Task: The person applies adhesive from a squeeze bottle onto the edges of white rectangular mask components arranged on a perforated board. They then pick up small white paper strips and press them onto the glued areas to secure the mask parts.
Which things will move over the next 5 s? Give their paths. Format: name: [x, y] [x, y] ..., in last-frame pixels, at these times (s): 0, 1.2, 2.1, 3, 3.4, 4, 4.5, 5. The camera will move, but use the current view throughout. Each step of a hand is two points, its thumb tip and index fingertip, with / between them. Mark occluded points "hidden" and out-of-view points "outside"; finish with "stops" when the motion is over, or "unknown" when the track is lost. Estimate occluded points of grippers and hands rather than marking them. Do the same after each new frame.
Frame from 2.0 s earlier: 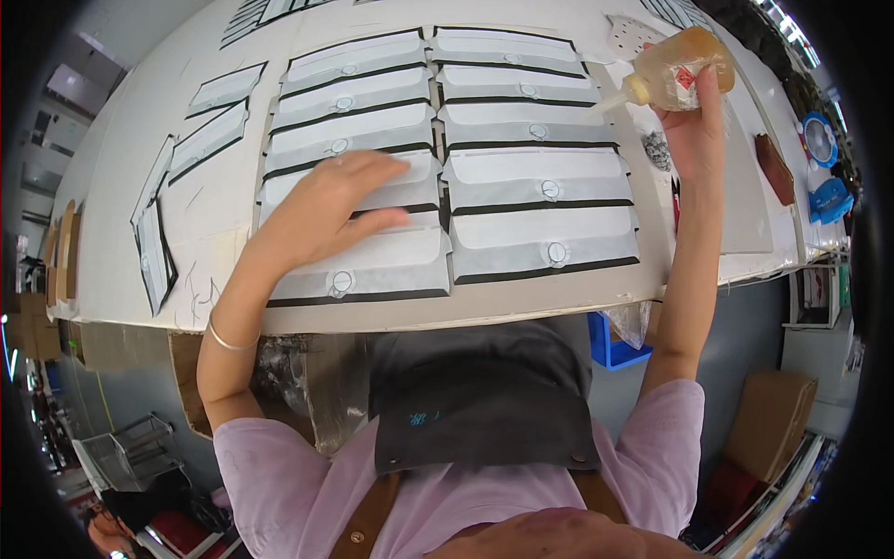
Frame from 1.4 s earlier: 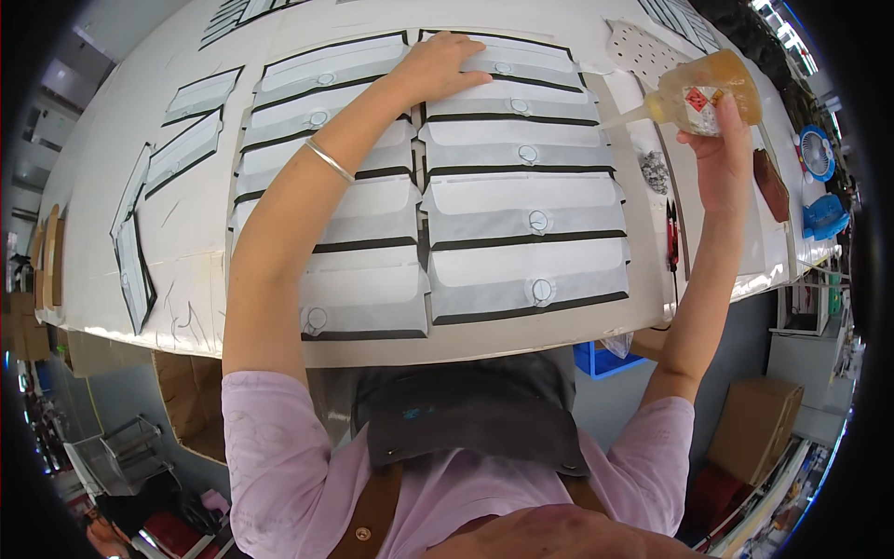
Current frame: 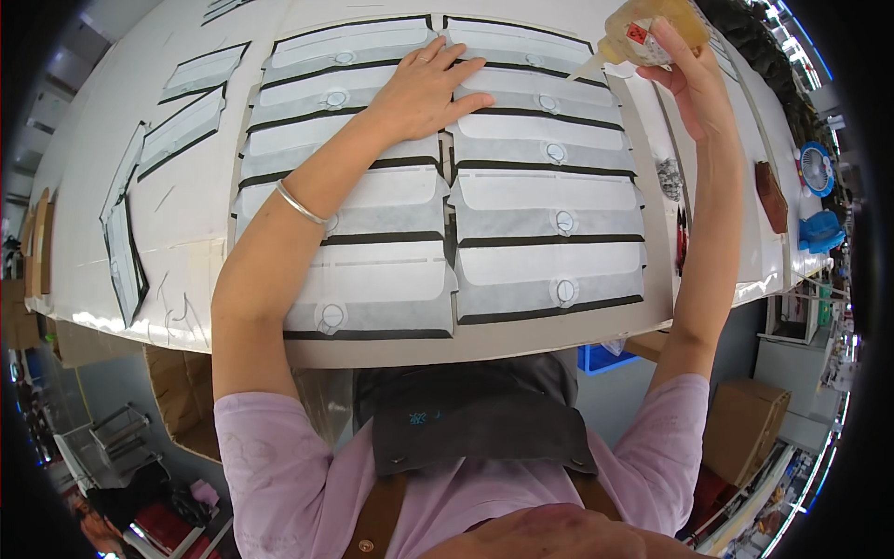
amber glue squeeze bottle: [651, 31] [653, 31] [644, 37] [660, 46] [660, 48] [611, 22] [597, 23] [594, 27]
right hand: [661, 30]/[646, 14] [641, 19]/[642, 9] [628, 29]/[640, 13] [665, 27]/[659, 22] [665, 27]/[657, 24] [601, 0]/[602, 2] [578, 0]/[581, 2] [570, 14]/[580, 1]

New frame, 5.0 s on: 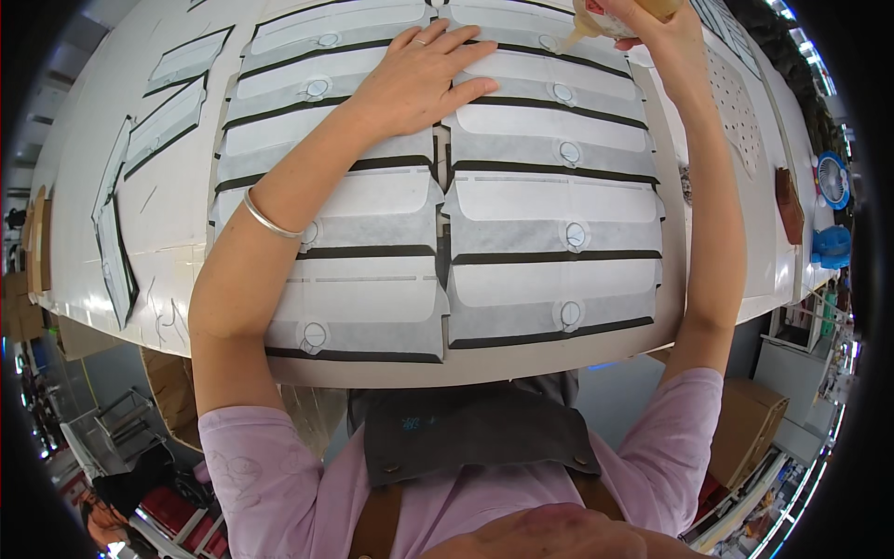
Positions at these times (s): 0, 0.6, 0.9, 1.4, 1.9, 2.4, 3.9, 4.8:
amber glue squeeze bottle: [619, 10] [608, 10] [608, 12] [778, 69] [645, 39] [645, 43] [673, 109] [667, 133]
right hand: outside outside outside [760, 63]/[768, 44] [636, 9]/[633, 10] [624, 13]/[627, 12] [649, 108]/[656, 82] [629, 158]/[647, 119]

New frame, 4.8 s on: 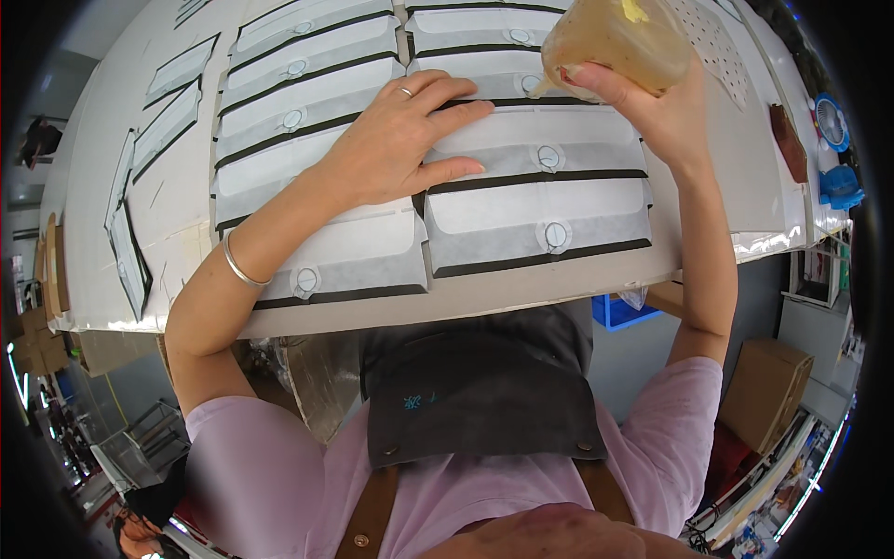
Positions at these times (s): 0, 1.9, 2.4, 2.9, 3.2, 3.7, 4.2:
amber glue squeeze bottle: [615, 45] [658, 100] [661, 117] [830, 384] [777, 370] [740, 362] [737, 350]
white polka-dot cloth: [717, 50] [717, 50] [717, 50] [717, 50] [717, 50] [717, 50] [682, 26]
left hand: [472, 167]/[489, 108] [467, 157]/[485, 105] [464, 158]/[482, 105] [460, 160]/[476, 107] [452, 143]/[462, 99] outside outside
right hand: [581, 73]/[595, 38] [648, 126]/[653, 89] [649, 146]/[661, 101] unknown

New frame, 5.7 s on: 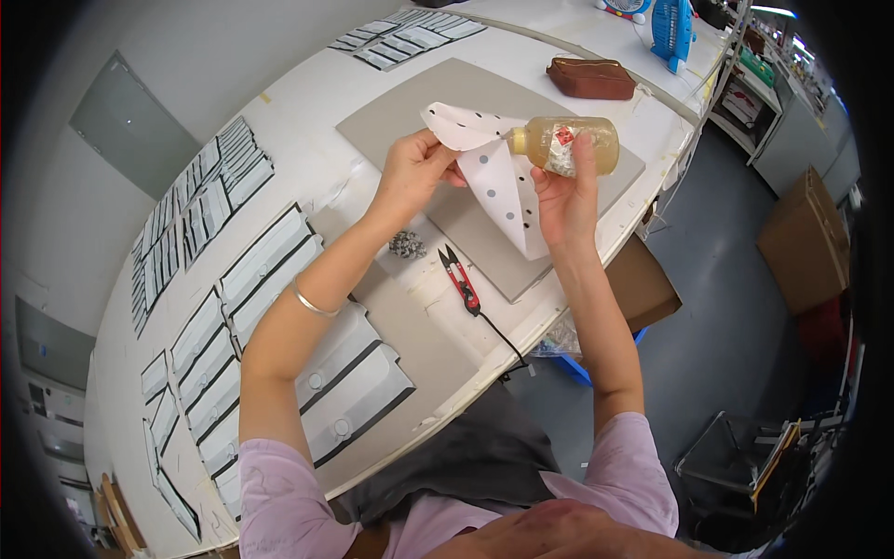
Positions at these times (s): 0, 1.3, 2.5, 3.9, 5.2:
amber glue squeeze bottle: [570, 145] [587, 138] [341, 315] [342, 360] [433, 270]
white polka-dot cloth: [492, 170] [426, 126] [364, 213] stops
left hand: [460, 140]/[468, 148] [335, 67]/[346, 76] [325, 452]/[307, 405] [366, 505]/[343, 458] [356, 517]/[336, 481]
right hand: [585, 135]/[561, 125] [614, 132]/[582, 116] [331, 334]/[336, 298] [334, 389]/[338, 324] [448, 308]/[419, 186]

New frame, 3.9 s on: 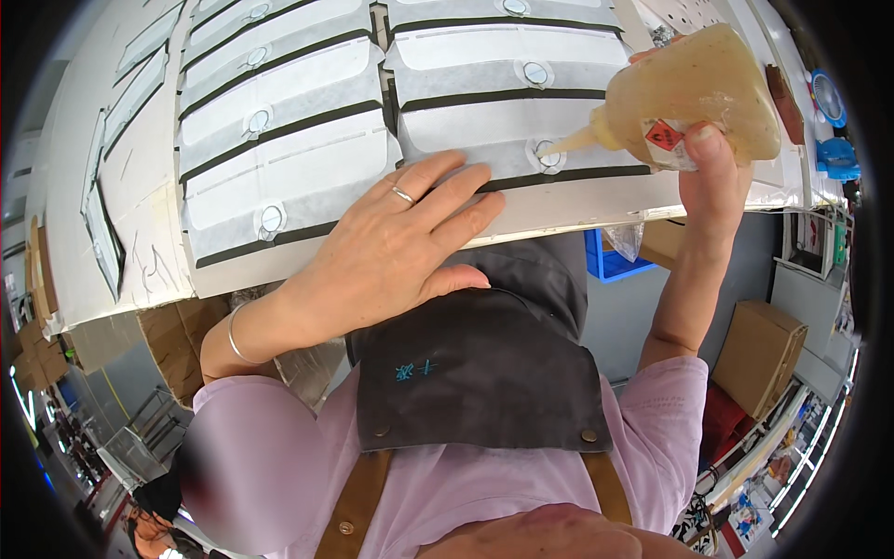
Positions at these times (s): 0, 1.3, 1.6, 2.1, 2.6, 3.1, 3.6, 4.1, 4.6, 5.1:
amber glue squeeze bottle: [687, 102] [812, 156] [734, 94] [315, 54] [298, 66] outside outside outside [246, 6] outside
left hand: [476, 285]/[495, 200] [457, 302]/[469, 231] [301, 297]/[273, 249] [286, 286]/[260, 244] [288, 288]/[258, 248] [283, 293]/[255, 246] [265, 193]/[242, 146] [267, 191]/[243, 145] [267, 191]/[244, 146] [247, 168]/[228, 123]

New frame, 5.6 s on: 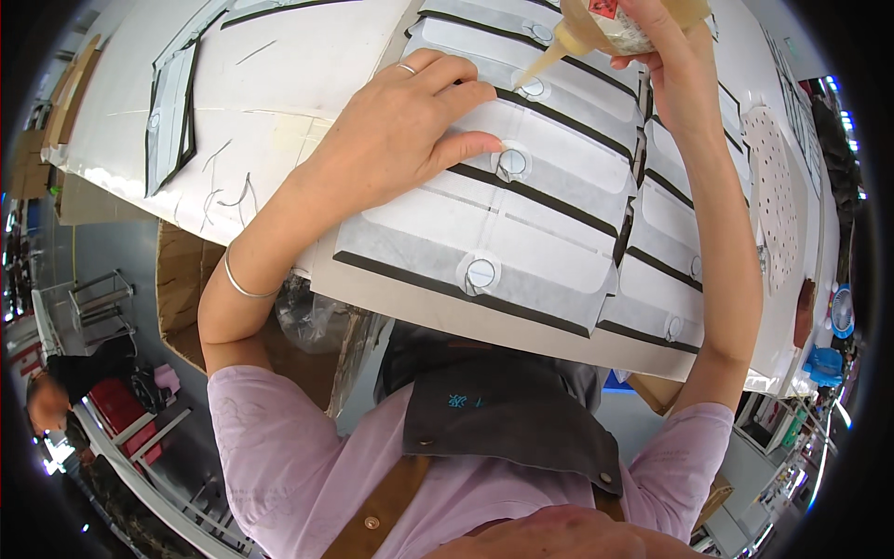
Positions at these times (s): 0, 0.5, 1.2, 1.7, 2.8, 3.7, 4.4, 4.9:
amber glue squeeze bottle: [629, 17] [622, 21] [780, 56] outside outside outside outside hidden
left hand: [486, 146]/[484, 97] [486, 146]/[484, 94] [488, 104]/[486, 60] [507, 87]/[504, 43] [502, 84]/[504, 42] [490, 76]/[504, 38] [492, 77]/[504, 38] [499, 53]/[502, 18]
right hand: outside outside [793, 54]/[748, 15] outside outside outside outside unknown

